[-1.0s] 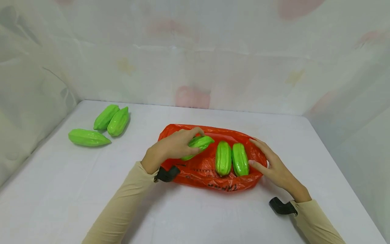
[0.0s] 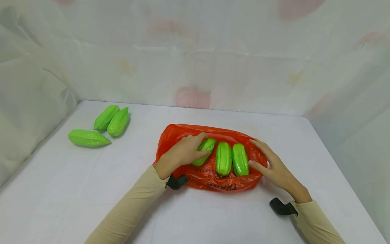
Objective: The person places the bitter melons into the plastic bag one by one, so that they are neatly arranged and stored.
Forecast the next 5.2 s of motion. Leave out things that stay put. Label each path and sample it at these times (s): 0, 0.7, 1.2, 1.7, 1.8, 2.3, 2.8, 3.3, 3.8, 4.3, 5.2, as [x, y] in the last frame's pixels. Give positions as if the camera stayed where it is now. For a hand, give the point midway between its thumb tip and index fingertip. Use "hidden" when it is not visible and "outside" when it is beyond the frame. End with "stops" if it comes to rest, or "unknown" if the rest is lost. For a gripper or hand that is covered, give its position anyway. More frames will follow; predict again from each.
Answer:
left hand: [205, 147] [204, 150] [208, 149] [207, 148] [205, 148] [203, 144] [193, 132] [184, 125] [175, 121] [164, 117] [145, 110]

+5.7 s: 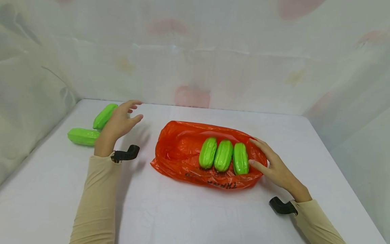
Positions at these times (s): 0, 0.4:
left hand: [136, 110] [128, 109]

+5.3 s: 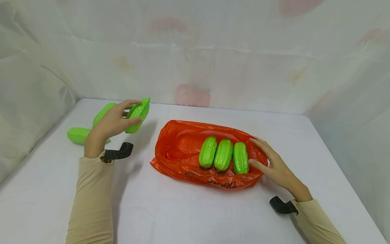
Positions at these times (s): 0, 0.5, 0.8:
green bitter melon: [137, 116] [148, 116] [153, 117]
left hand: [136, 111] [148, 111] [153, 112]

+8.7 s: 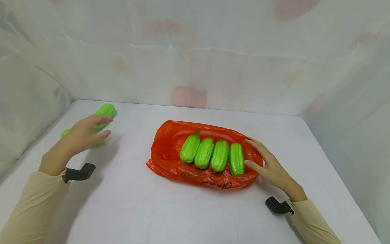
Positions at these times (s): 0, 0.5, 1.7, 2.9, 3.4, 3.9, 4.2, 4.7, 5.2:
green bitter melon: [82, 138] [82, 138] [86, 137] [93, 140] [97, 137] [102, 136] [106, 135] [114, 135] [123, 132]
left hand: [106, 127] [95, 131] [78, 136] [89, 139] [95, 134] [99, 131] [104, 130] [113, 128] [122, 125]

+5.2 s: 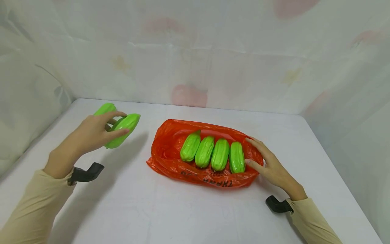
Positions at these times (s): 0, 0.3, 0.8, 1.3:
green bitter melon: [122, 130] [129, 130] [142, 129] hidden
left hand: [123, 124] [129, 124] [143, 123] unknown

